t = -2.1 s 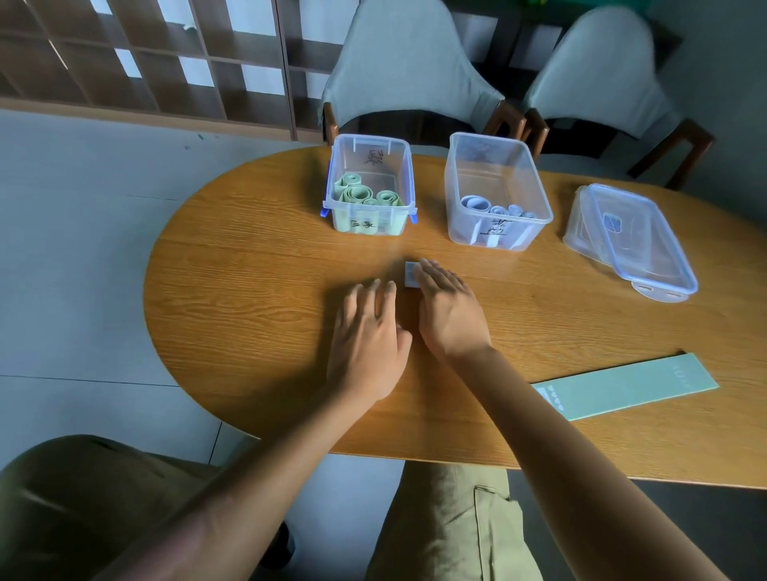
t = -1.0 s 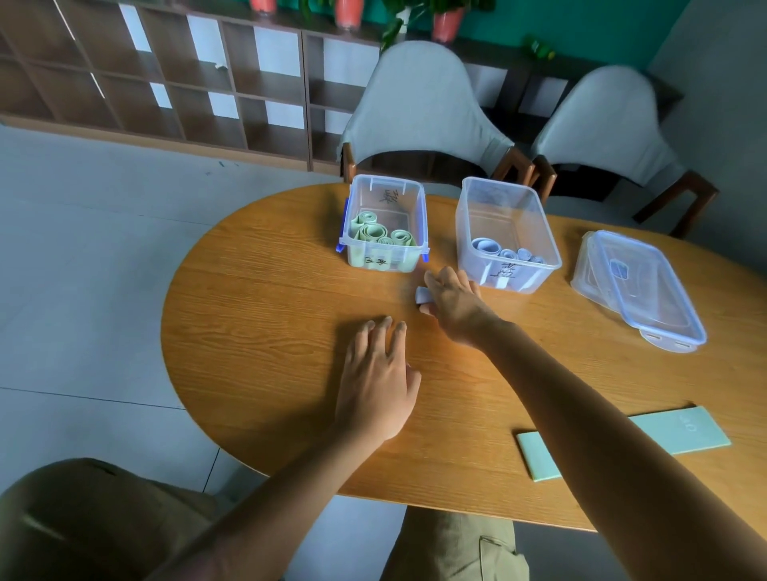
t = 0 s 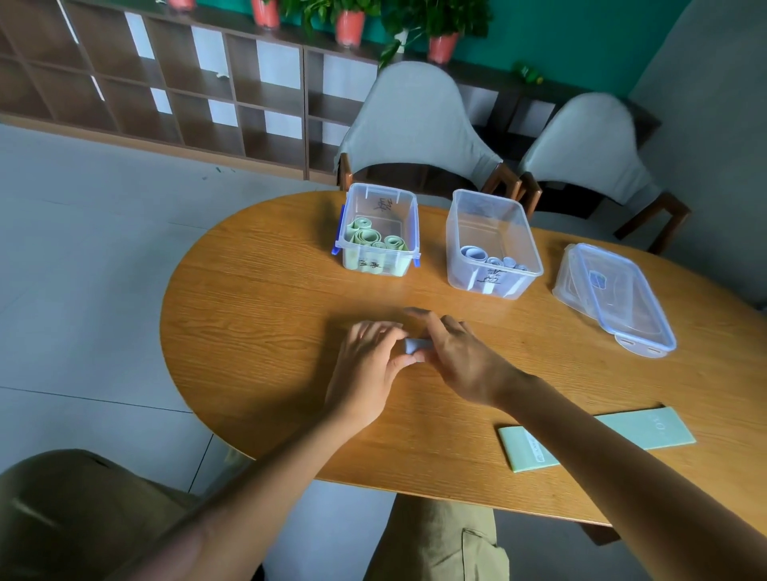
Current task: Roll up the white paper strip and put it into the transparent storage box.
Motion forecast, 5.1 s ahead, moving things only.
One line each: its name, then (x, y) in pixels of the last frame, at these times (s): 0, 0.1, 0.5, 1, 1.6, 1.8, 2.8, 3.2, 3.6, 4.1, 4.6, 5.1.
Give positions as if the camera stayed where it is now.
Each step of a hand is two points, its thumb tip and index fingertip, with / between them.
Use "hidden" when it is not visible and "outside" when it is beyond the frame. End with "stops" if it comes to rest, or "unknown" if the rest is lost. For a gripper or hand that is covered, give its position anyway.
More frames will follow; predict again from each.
pale blue-white paper strip: (417, 346) (416, 346) (411, 338) (430, 325) (473, 254) (482, 225) (466, 235) (466, 239) stops
left hand: (410, 355)/(402, 336) (405, 351)/(401, 337) (395, 340)/(393, 324) (407, 335)/(395, 324) (380, 326)/(370, 294) stops
right hand: (421, 346)/(407, 308) (421, 343)/(416, 308) (423, 335)/(424, 323) (450, 319)/(443, 318) (494, 249)/(488, 246) (502, 217)/(498, 213) (467, 231)/(472, 210) (468, 239)/(471, 229) (477, 237)/(465, 233) (478, 236)/(464, 232) (482, 230)/(469, 228) (482, 229)/(471, 230)

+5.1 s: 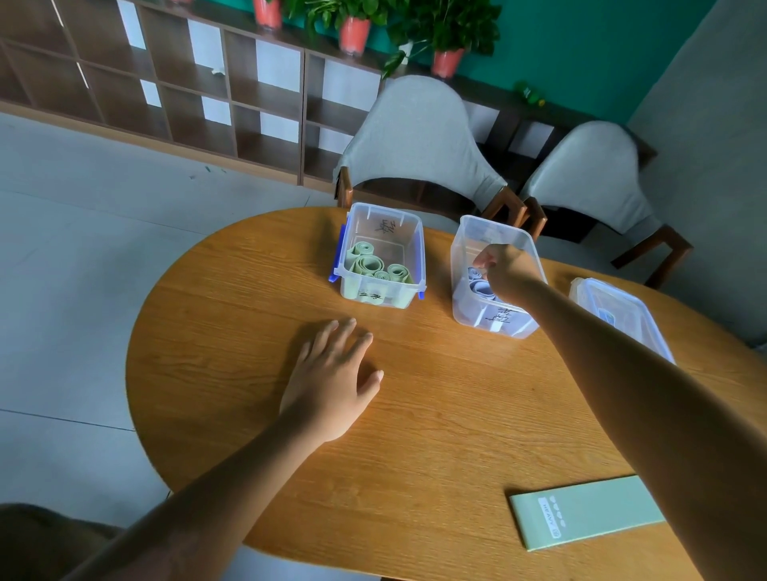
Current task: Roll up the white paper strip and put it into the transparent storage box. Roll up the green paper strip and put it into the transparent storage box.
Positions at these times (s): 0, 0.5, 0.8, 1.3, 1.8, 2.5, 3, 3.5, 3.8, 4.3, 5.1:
green paper strip: (599, 507) (599, 507) (599, 507) (599, 507) (620, 505) (557, 487) (487, 461) (443, 431) (439, 439) (441, 441) (444, 451)
left hand: (381, 367)/(369, 331) (380, 367)/(369, 330) (379, 368)/(368, 332) (378, 370)/(367, 335) (378, 371)/(367, 336) (487, 455)/(484, 459) (429, 354)/(431, 365) (435, 322)/(435, 324) (424, 340)/(425, 325) (412, 448)/(420, 438) (430, 553)/(420, 551)
right hand: (492, 262)/(479, 261) (503, 260)/(487, 262) (509, 323)/(499, 325) (532, 512)/(526, 488) (523, 511)/(527, 497) (495, 446)/(505, 428) (472, 428)/(480, 423) (461, 472)/(471, 437) (460, 485)/(466, 448) (464, 472)/(470, 453) (459, 556)/(466, 544)

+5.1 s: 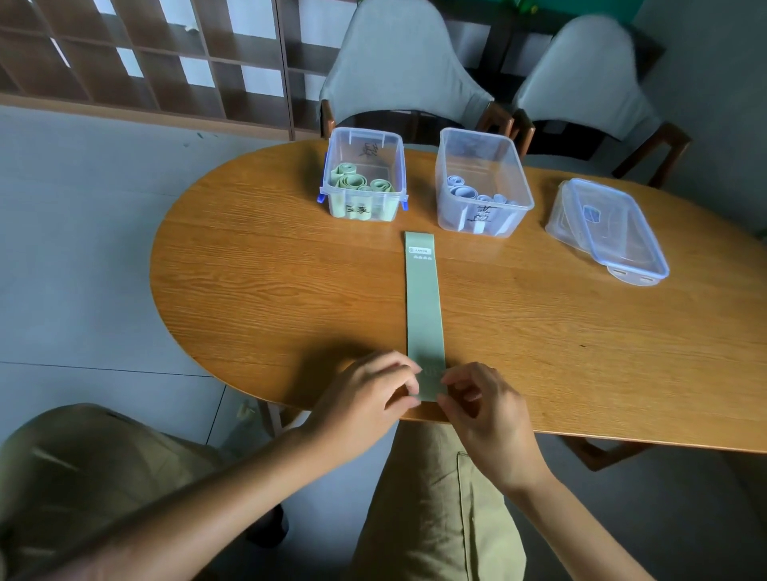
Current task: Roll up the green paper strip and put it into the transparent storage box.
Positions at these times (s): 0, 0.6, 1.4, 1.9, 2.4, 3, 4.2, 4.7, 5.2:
green paper strip: (424, 317) (421, 318) (423, 316) (424, 313) (424, 314) (423, 311) (426, 279) (416, 275) (416, 271)
left hand: (419, 397)/(409, 395) (408, 399)/(402, 392) (410, 387)/(401, 392) (401, 387)/(406, 381) (406, 388)/(405, 392) (413, 382)/(403, 387) (407, 292)/(414, 259) (393, 298)/(392, 276) (412, 312)/(414, 299)
right hand: (443, 399)/(447, 386) (436, 406)/(436, 404) (435, 388)/(437, 388) (446, 382)/(442, 382) (448, 400)/(442, 408) (436, 388)/(436, 391) (448, 290)/(443, 274) (445, 253)/(449, 235) (452, 244)/(451, 232)

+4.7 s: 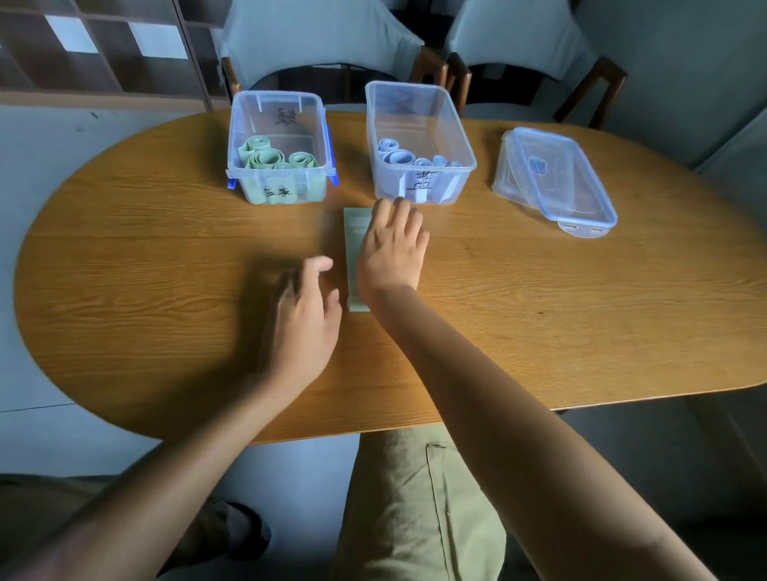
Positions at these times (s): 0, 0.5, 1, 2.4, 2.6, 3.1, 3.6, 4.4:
green paper strip: (356, 261) (355, 257) (368, 272) (368, 304) (366, 305) (367, 304) (369, 301) (370, 282)
left hand: (332, 294)/(327, 269) (356, 305)/(356, 292) (352, 320)/(351, 308) (337, 360)/(330, 321) (335, 362)/(332, 326) (333, 377)/(340, 331) (333, 381)/(352, 340) (352, 332)/(358, 281)
right hand: (385, 232)/(387, 211) (392, 220)/(390, 206) (406, 294)/(399, 287) (376, 387)/(378, 339) (378, 388)/(375, 342) (379, 388)/(375, 343) (393, 386)/(373, 342) (378, 322)/(380, 291)

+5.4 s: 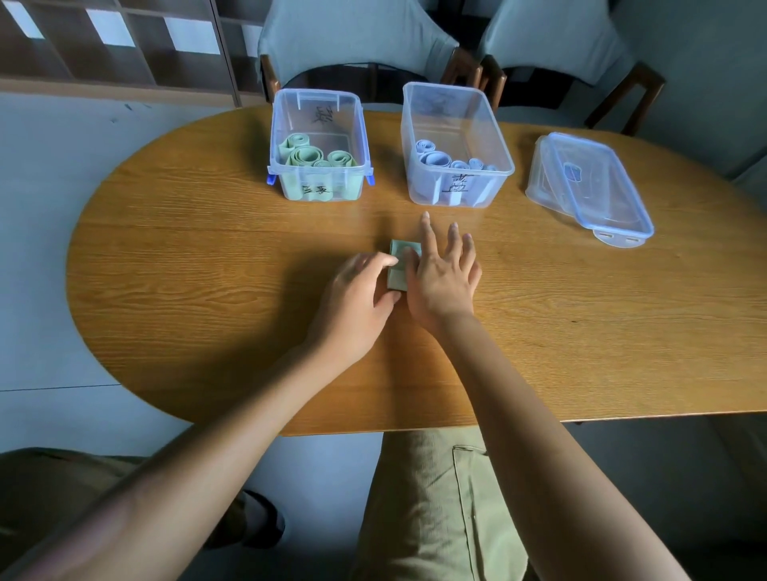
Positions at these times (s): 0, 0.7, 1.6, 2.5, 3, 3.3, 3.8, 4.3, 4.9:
green paper strip: (401, 266) (398, 294) (391, 314) (390, 301) (392, 293) (391, 284) (389, 272) (381, 264) (326, 229)
left hand: (395, 296)/(392, 266) (387, 319)/(382, 298) (380, 344)/(382, 320) (365, 334)/(385, 298) (376, 314)/(383, 273) (383, 297)/(382, 261) (387, 288)/(385, 246) (375, 282)/(361, 260) (327, 249)/(307, 219)
right hand: (411, 248)/(430, 215) (453, 322)/(437, 299) (429, 360)/(407, 324) (412, 328)/(408, 288) (422, 319)/(409, 287) (402, 301)/(403, 266) (398, 284)/(395, 256) (390, 274)/(388, 243) (347, 225)/(345, 204)

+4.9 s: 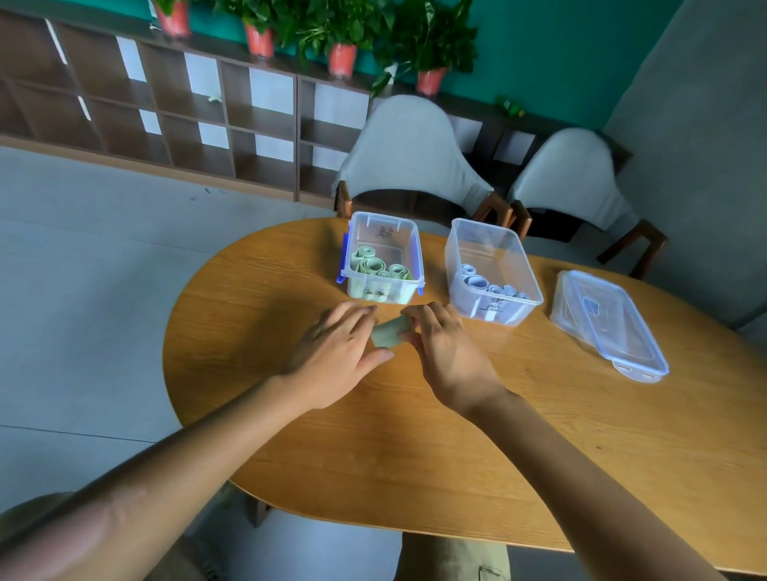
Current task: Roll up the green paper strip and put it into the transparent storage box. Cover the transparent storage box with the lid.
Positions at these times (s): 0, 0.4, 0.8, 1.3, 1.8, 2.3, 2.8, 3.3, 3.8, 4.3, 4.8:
green paper strip: (391, 332) (403, 282) (398, 239) (388, 252) stops
left hand: (390, 349)/(371, 318) (350, 344)/(326, 304) (347, 343)/(326, 306) (346, 340)/(325, 305) (346, 340)/(325, 303) (346, 339)/(325, 303) (346, 339)/(325, 303) (346, 340)/(325, 303) (344, 345)/(336, 325) (412, 356)/(408, 343) (461, 366)/(457, 356)
right hand: (408, 331)/(407, 313) (428, 278)/(422, 269) (419, 236)/(409, 224) (405, 252)/(393, 243) (394, 258)/(380, 249) (400, 256)/(382, 242) (406, 251)/(387, 242) (421, 248)/(412, 252) (483, 292)/(475, 290) (576, 326)/(576, 320) (614, 344)/(665, 357)

